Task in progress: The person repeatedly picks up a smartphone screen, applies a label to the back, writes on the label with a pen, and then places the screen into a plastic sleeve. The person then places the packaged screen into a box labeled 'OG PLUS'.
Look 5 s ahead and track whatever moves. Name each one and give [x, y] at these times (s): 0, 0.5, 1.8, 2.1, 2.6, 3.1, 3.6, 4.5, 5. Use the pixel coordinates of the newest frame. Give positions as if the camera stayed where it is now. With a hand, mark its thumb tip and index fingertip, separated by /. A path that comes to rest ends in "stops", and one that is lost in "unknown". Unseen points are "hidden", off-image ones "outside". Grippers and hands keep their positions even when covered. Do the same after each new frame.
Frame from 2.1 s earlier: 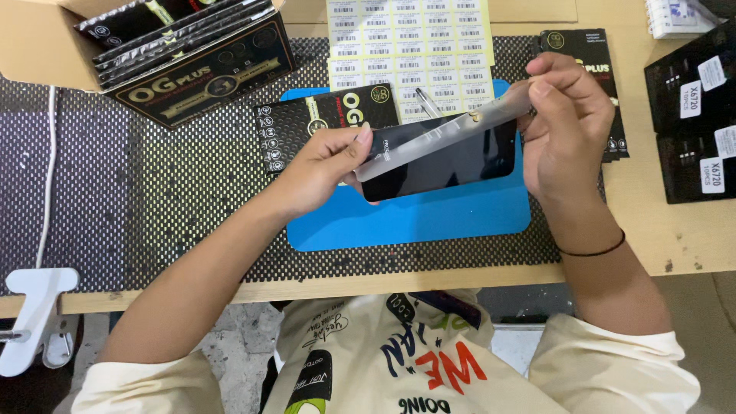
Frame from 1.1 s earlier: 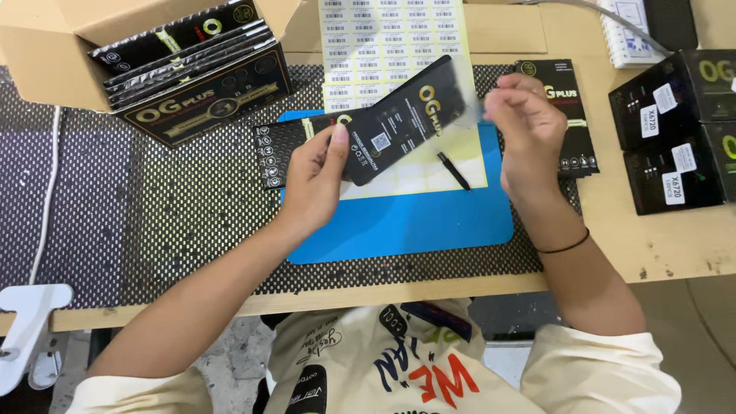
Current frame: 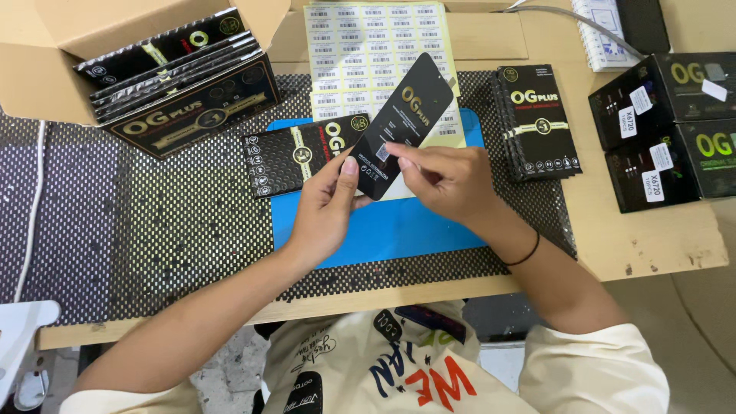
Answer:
phone screen with printed OG Plus film: [400, 127] [399, 135] [416, 169] [393, 136] [423, 128] [489, 64] [462, 81] hidden hidden
black OG Plus sleeve: [306, 154] [306, 154] [306, 154] [306, 154] [306, 154] [316, 154] [325, 149] [340, 158] [185, 16]
black and clear pen: [414, 179] [436, 158] stops
left hand: [349, 167]/[365, 147] [349, 162]/[367, 149] [390, 202]/[416, 213] [370, 184]/[383, 138] [401, 219]/[387, 127] [360, 189]/[324, 92] [376, 182]/[333, 93] [322, 146]/[333, 114] [106, 65]/outside
right hand: [407, 156]/[389, 147] [453, 115]/[439, 95] [444, 128]/[438, 118] [480, 147]/[452, 81] [484, 130]/[514, 74] [560, 79]/[590, 42] [534, 96]/[555, 58] [406, 164]/[412, 118] [406, 157]/[403, 132]

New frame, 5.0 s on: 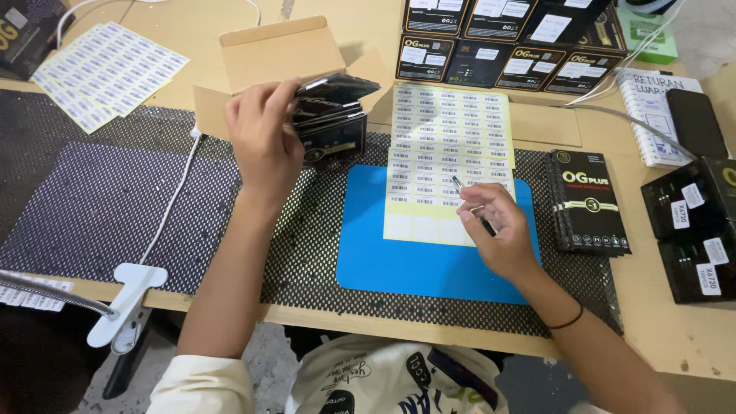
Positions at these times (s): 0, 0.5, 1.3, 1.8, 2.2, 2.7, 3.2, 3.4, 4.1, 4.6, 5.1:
black OG Plus sleeve: [328, 90] [300, 103] hidden hidden hidden hidden hidden hidden hidden hidden hidden
second black OG Plus sleeve: [589, 200] [589, 200] [588, 198] [442, 198] [432, 221] [405, 216] [367, 183] [354, 199] stops
second phone screen with printed OG Plus film: hidden hidden hidden hidden hidden hidden [532, 163] [499, 184] [473, 204] [467, 193] [427, 138]
left hand: [275, 113]/[297, 76] [331, 127]/[322, 107] [416, 207]/[416, 188] [450, 270]/[418, 147] [441, 245]/[438, 196] [436, 221]/[466, 210] [408, 213]/[409, 151] [434, 217]/[435, 194] [451, 257]/[454, 227] [442, 237]/[442, 217] [426, 203]/[415, 175]
right hand: [464, 212]/[464, 191] [463, 213]/[458, 199] [555, 198]/[567, 179] [468, 231]/[466, 216] [476, 284]/[478, 258] [461, 235]/[449, 230] [613, 168]/[584, 154] [574, 169]/[552, 180] [527, 179]/[528, 172] [472, 214]/[470, 217] [479, 243]/[472, 244]

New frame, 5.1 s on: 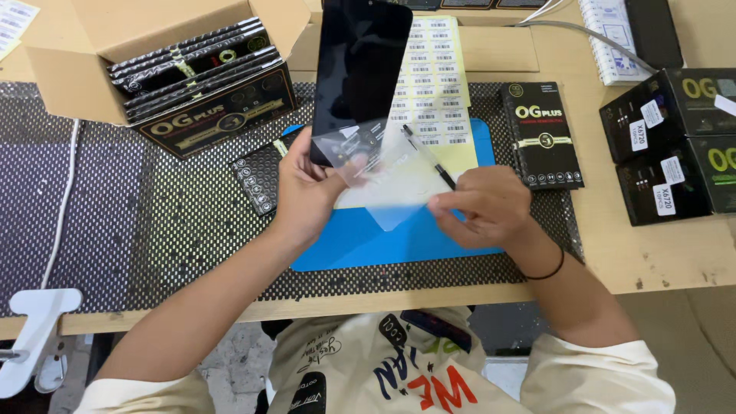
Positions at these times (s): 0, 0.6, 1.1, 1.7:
second phone screen with printed OG Plus film: [358, 80] [357, 74] [374, 72] [379, 77]
left hand: [369, 162]/[351, 129] [353, 163]/[336, 111] [361, 171]/[349, 137] [362, 172]/[353, 139]
right hand: [434, 200]/[426, 204] [516, 163]/[518, 159] [515, 161]/[514, 154] [510, 159]/[512, 152]

